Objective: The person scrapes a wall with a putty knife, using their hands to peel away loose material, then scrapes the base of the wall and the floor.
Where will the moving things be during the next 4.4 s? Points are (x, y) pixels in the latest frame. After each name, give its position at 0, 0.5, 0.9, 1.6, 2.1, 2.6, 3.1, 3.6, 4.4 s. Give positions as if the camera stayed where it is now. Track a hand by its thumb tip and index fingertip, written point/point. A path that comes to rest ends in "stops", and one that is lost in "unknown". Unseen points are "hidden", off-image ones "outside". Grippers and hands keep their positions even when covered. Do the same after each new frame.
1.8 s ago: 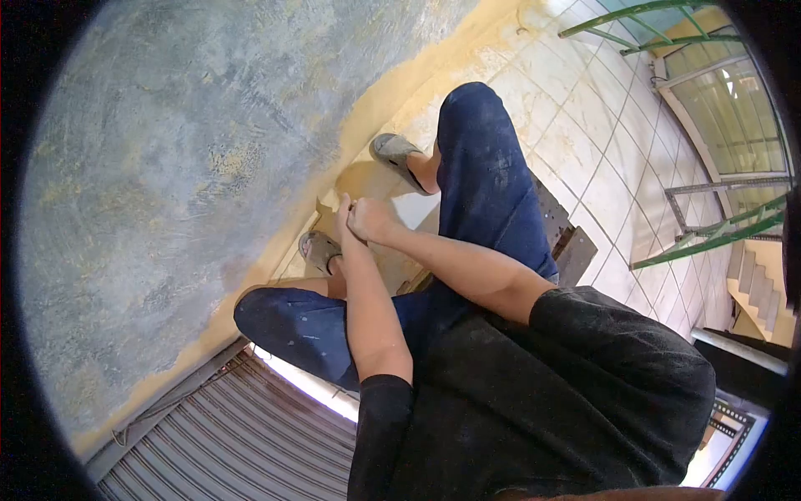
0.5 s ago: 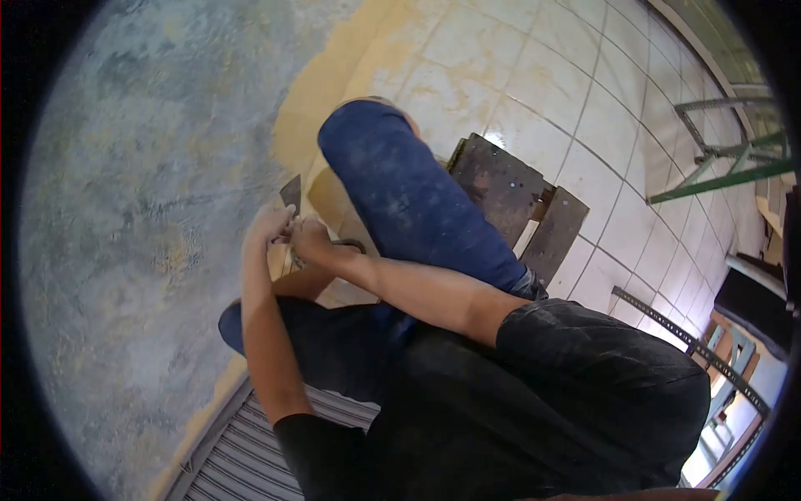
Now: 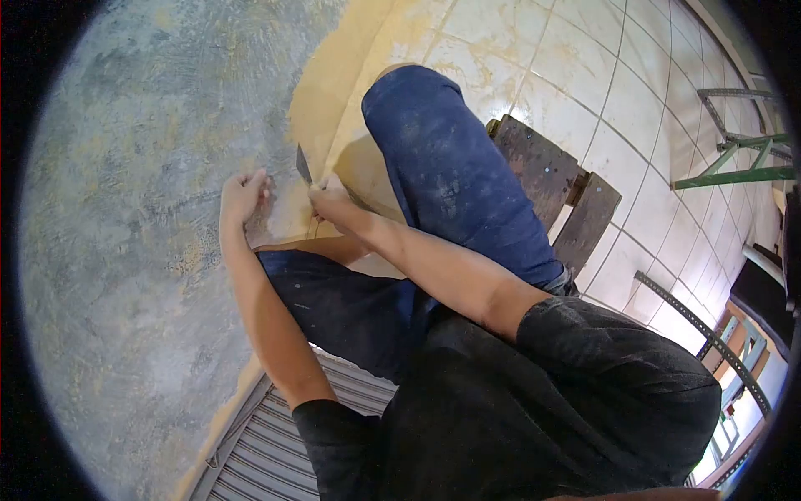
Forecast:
left hand: (267, 174)/(270, 188) (261, 185)/(261, 199) (251, 193)/(252, 204) (249, 199)/(253, 206) stops
right hand: (311, 193)/(311, 194) (308, 190)/(306, 191) (313, 191)/(305, 191) (318, 182)/(316, 189) (317, 178)/(312, 184) (317, 176)/(313, 179) (317, 178)/(313, 183) (318, 175)/(315, 181) (322, 170)/(321, 179)

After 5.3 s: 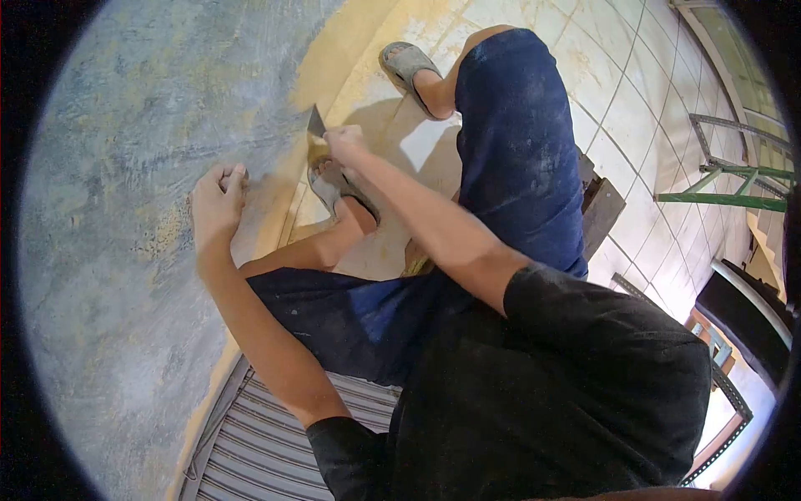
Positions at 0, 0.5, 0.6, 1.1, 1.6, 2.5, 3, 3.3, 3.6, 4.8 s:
metal putty knife: (318, 127) (316, 129) (315, 131) (318, 135) (313, 139) (302, 154) stops
right hand: (326, 133)/(327, 144) (327, 139)/(326, 149) (325, 138)/(324, 146) (330, 143)/(328, 154) (323, 147)/(324, 158) (313, 161)/(313, 172) (317, 164)/(320, 175) (316, 169)/(317, 178) (318, 164)/(318, 173) (316, 168)/(315, 179)

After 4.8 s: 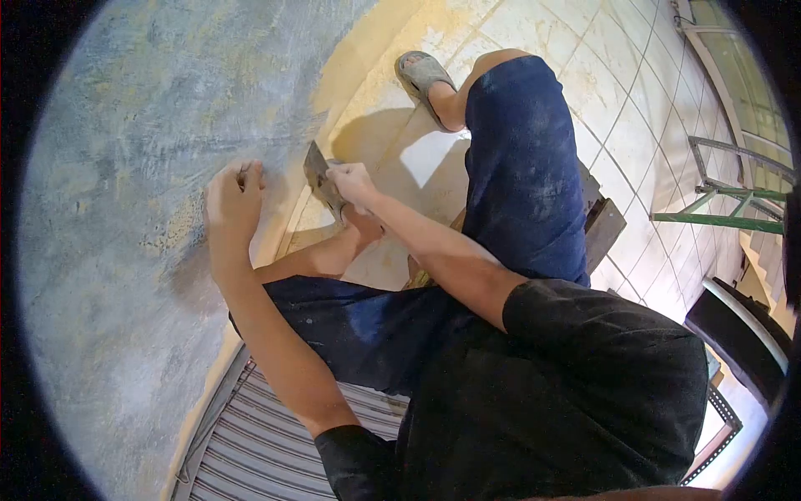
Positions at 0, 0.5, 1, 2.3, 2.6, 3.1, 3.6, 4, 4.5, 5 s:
metal putty knife: (317, 162) (324, 159) (324, 156) (326, 153) (324, 154) (327, 151) stops
right hand: (330, 173)/(328, 183) (334, 169)/(330, 177) (331, 164)/(327, 171) (337, 158)/(336, 170) (335, 161)/(331, 167) (337, 162)/(335, 174) (332, 160)/(328, 160) (340, 159)/(340, 171) (341, 156)/(337, 167) (337, 154)/(336, 163)

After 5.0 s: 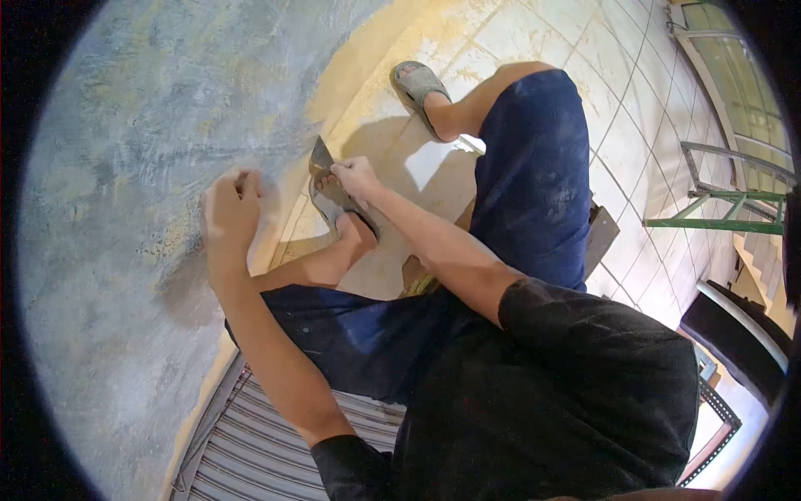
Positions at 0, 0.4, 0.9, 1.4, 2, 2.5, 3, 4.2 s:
metal putty knife: (323, 158) (325, 157) (327, 151) (323, 154) (324, 158) (338, 179) (301, 167) (313, 149)
left hand: (252, 173)/(251, 183) (254, 169)/(252, 177) (252, 174)/(249, 182) (250, 169)/(248, 180) (254, 171)/(250, 173) (270, 177)/(259, 176) (283, 179)/(275, 181) (302, 176)/(289, 174)
right hand: (333, 165)/(331, 173) (335, 166)/(333, 174) (335, 159)/(333, 163) (334, 160)/(334, 163) (334, 164)/(330, 170) (354, 181)/(359, 192) (313, 183)/(301, 182) (319, 168)/(321, 183)

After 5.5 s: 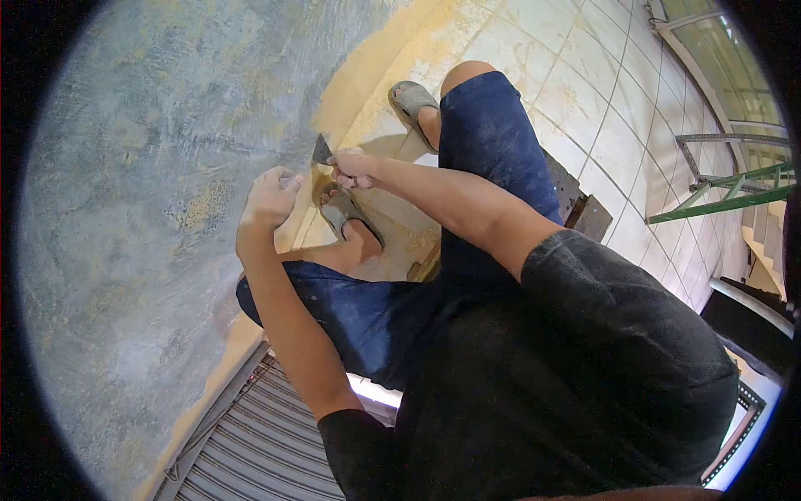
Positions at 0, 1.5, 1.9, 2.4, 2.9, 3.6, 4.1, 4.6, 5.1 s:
left hand: (299, 178)/(289, 177) (283, 188)/(275, 190) (285, 188)/(274, 186) (285, 190)/(275, 188) (285, 188)/(273, 187) (283, 189)/(273, 189) (284, 193)/(275, 193) (286, 192)/(277, 193) (279, 197)/(270, 197)

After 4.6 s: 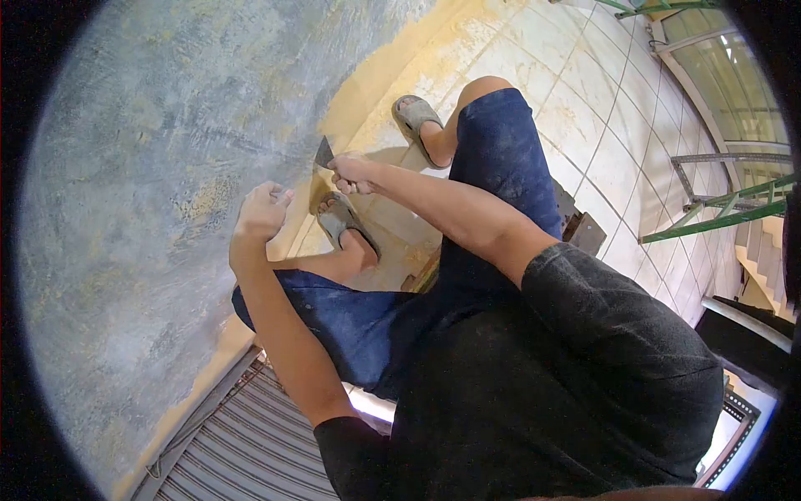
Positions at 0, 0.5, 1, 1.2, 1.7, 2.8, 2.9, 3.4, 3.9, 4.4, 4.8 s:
metal putty knife: (325, 155) (331, 151) (334, 150) (330, 152) (348, 149) (336, 137) (351, 120) (347, 92) (373, 69) (347, 123) (348, 129)
left hand: (289, 194)/(280, 195) (283, 198)/(273, 198) (275, 195)/(265, 193) (275, 199)/(267, 197) (273, 198)/(265, 197) (360, 188)/(352, 170) (359, 186)/(350, 167) (332, 190)/(320, 185) (304, 198)/(293, 193) (301, 199)/(291, 192) (313, 185)/(299, 179)
right hand: (329, 160)/(335, 174) (336, 160)/(342, 174) (337, 160)/(341, 172) (336, 158)/(342, 173) (350, 156)/(354, 163) (335, 154)/(337, 150) (346, 137)/(351, 120) (344, 111)/(350, 93) (369, 80)/(361, 75) (359, 137)/(357, 140) (377, 136)/(382, 140)

